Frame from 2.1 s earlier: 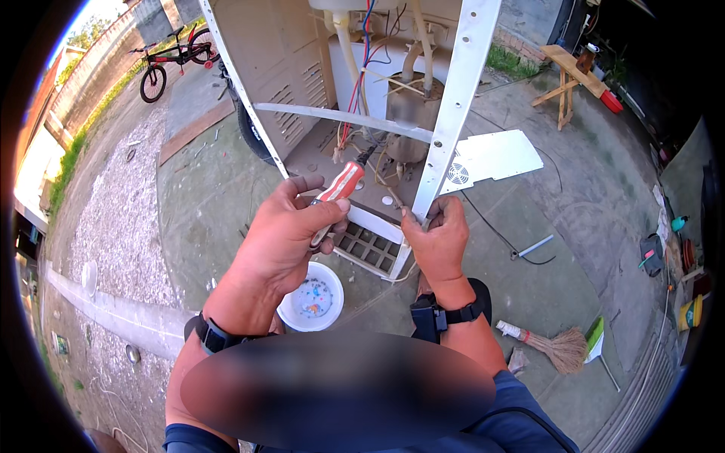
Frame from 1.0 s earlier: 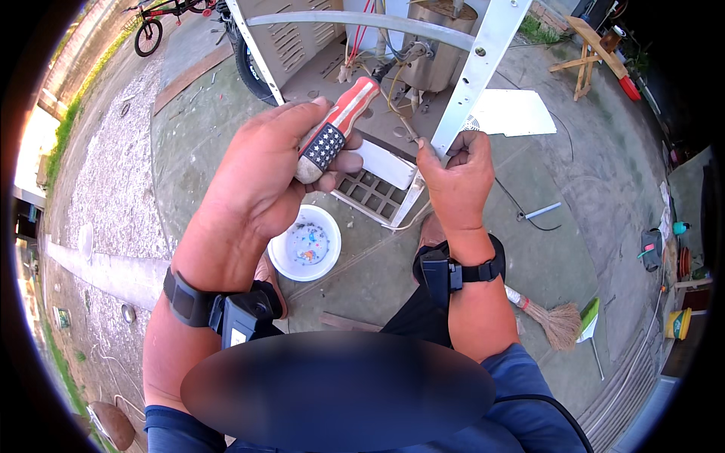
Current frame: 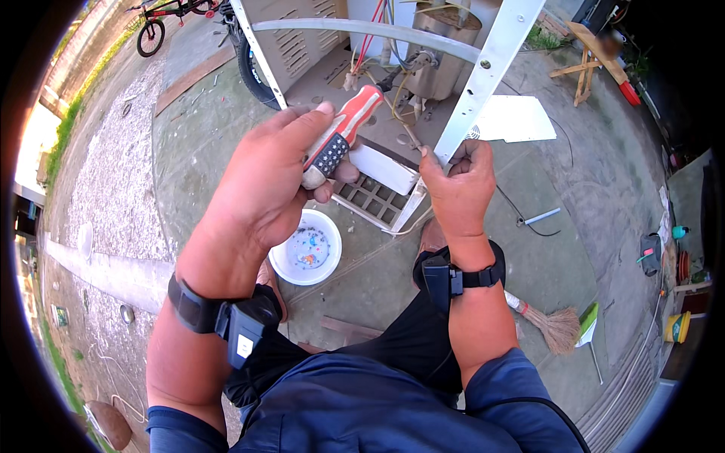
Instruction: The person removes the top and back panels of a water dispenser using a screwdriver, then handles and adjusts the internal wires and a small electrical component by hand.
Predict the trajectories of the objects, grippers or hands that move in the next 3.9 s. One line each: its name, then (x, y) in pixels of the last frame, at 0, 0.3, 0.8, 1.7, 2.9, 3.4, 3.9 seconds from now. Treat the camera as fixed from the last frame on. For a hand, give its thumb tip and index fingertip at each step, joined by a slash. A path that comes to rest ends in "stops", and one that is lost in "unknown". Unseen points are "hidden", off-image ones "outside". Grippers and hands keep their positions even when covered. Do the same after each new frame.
screwdriver with American flag handle: (357, 110) (355, 105) (361, 115) (364, 114) (353, 158) (363, 200) (409, 204)
left hand: (335, 109)/(341, 116) (345, 128)/(314, 99) (342, 120)/(344, 124) (338, 117)/(352, 127) (352, 180)/(359, 161) (374, 216)/(368, 205) (410, 225)/(407, 196)
right hand: (424, 154)/(453, 156) (424, 154)/(453, 156) (425, 154)/(454, 155) (426, 155)/(454, 157) (427, 157)/(456, 157) (442, 164)/(471, 161) (426, 197)/(433, 187)

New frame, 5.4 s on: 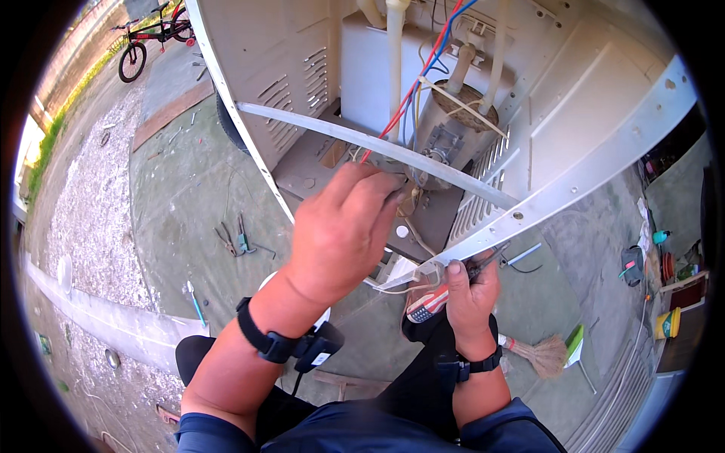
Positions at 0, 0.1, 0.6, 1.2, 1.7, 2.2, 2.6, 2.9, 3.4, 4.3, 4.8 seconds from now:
screwdriver with American flag handle: (439, 297) (440, 297) (436, 300) (436, 300) (436, 300) (435, 300) (435, 301) (437, 299) (437, 303) (402, 325) (350, 328)
thin yellow wire: hidden hidden hidden hidden hidden hidden (405, 202) (354, 195) (347, 195) (417, 191) (417, 191)
left hand: (392, 195)/(392, 183) (398, 188)/(402, 166) (397, 174)/(406, 156) (406, 171)/(415, 151) (410, 166)/(412, 148) (406, 168)/(409, 145) (386, 202)/(380, 187) (317, 218)/(314, 215) (315, 214)/(319, 216) (316, 227)/(324, 232) (269, 286)/(266, 288)
right hand: (454, 264)/(461, 253) (449, 260)/(459, 256) (444, 263)/(453, 261) (445, 262)/(453, 262) (445, 263)/(453, 264) (447, 262)/(453, 263) (448, 262)/(454, 264) (451, 261)/(455, 262) (458, 264)/(458, 264) (391, 305)/(401, 300) (334, 291)/(340, 305)

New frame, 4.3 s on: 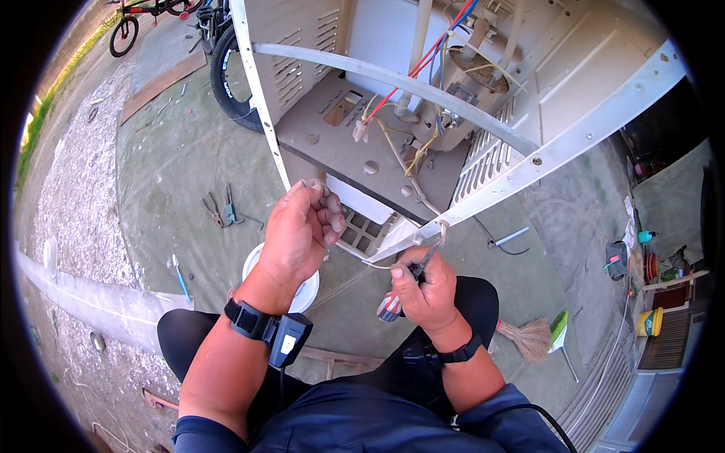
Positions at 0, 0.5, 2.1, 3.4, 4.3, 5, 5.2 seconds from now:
screwdriver with American flag handle: (402, 290) (346, 297) (438, 274) (438, 273) (464, 250) stops
small round thermostat with wires: (450, 118) (450, 118) (450, 118) (405, 182) (419, 208) stops
left hand: (316, 186)/(324, 191) (261, 252)/(257, 255) (413, 154)/(386, 128) (385, 146)/(402, 168) (413, 167)/(417, 185) (417, 168)/(425, 185) (417, 168)/(424, 185)
right hand: (391, 269)/(401, 265) (329, 256)/(334, 272) (442, 225)/(444, 212) (435, 227)/(446, 214) (429, 220)/(438, 200) (431, 218)/(439, 204) (423, 224)/(440, 205)

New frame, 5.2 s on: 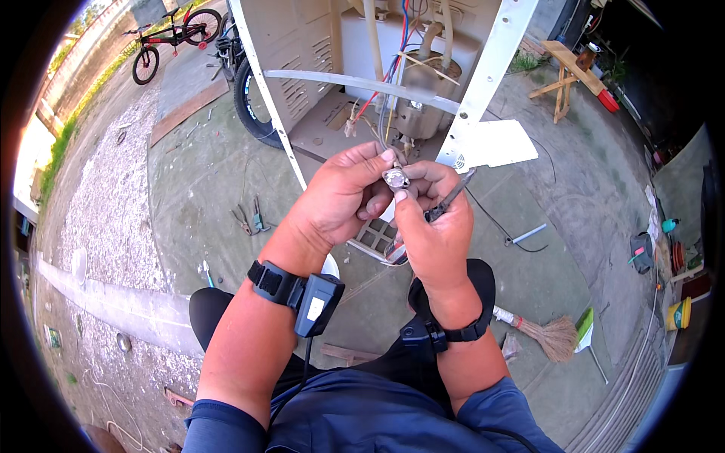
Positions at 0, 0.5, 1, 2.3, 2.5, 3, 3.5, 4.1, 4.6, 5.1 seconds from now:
screwdriver with American flag handle: (432, 214) (433, 207) (411, 241) (427, 219) (423, 220) (432, 222) (451, 246) (439, 257) stops
small round thermostat with wires: (395, 178) (399, 175) (402, 179) (401, 181) (395, 183) (388, 178) (414, 150) stops
left hand: (389, 148)/(398, 162) (393, 151)/(400, 165) (392, 158)/(401, 160) (387, 166)/(386, 157) (386, 165)/(385, 156) (378, 161)/(377, 154) (360, 159)/(363, 153) (361, 130)/(353, 117) (346, 124)/(352, 123) (343, 128)/(347, 130)
right hand: (397, 190)/(409, 174) (404, 180)/(411, 175) (416, 184)/(415, 178) (397, 198)/(413, 181) (392, 199)/(408, 182) (402, 200)/(415, 183) (453, 199)/(461, 192) (430, 218)/(436, 214) (428, 220)/(433, 218) (427, 220)/(430, 220)

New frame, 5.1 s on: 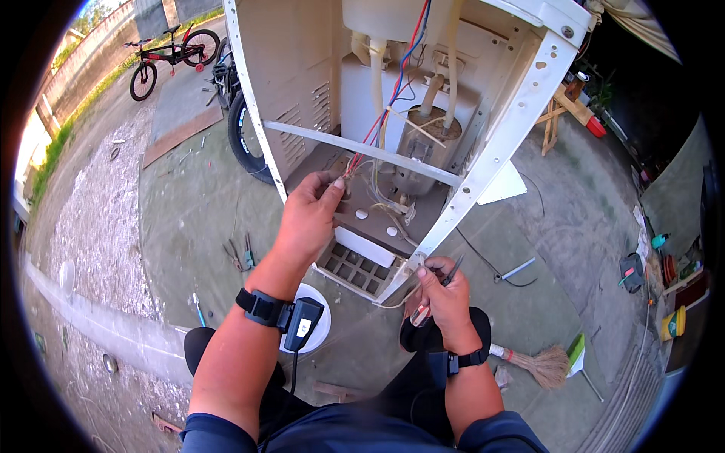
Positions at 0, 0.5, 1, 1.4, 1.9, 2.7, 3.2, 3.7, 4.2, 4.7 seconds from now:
screwdriver with American flag handle: (428, 306) (431, 301) (491, 286) stops
left hand: (340, 181)/(344, 181) (320, 305)/(321, 301) (329, 345)/(327, 331) (320, 332)/(316, 318) stops
right hand: (420, 270)/(423, 270) (433, 264)/(431, 269) (526, 248)/(511, 250) (528, 257)/(512, 257) (525, 255)/(505, 251) stops

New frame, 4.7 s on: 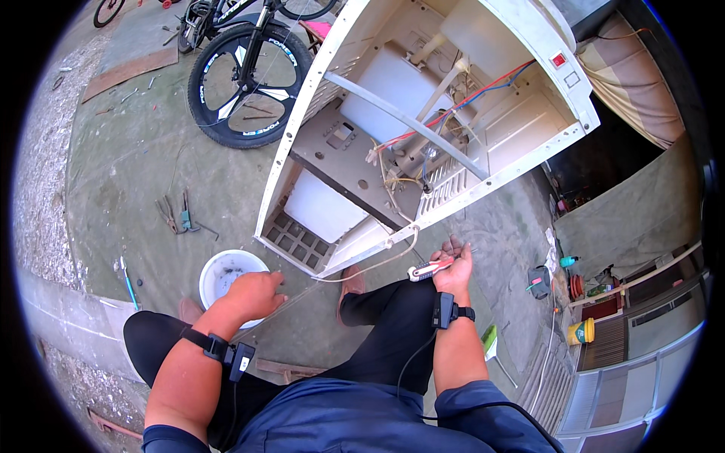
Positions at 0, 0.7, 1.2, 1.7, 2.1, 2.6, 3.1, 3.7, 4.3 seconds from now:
screwdriver with American flag handle: (438, 266) (438, 267) (438, 266) (438, 266) (438, 265) (436, 266) (496, 240) (607, 95) (605, 72)
right hand: (469, 243)/(452, 238) (469, 244)/(452, 237) (468, 243)/(451, 238) (469, 243)/(451, 237) (468, 244)/(451, 238) (467, 243)/(451, 238) (531, 212)/(516, 211) (573, 73)/(579, 57) (567, 58)/(574, 59)

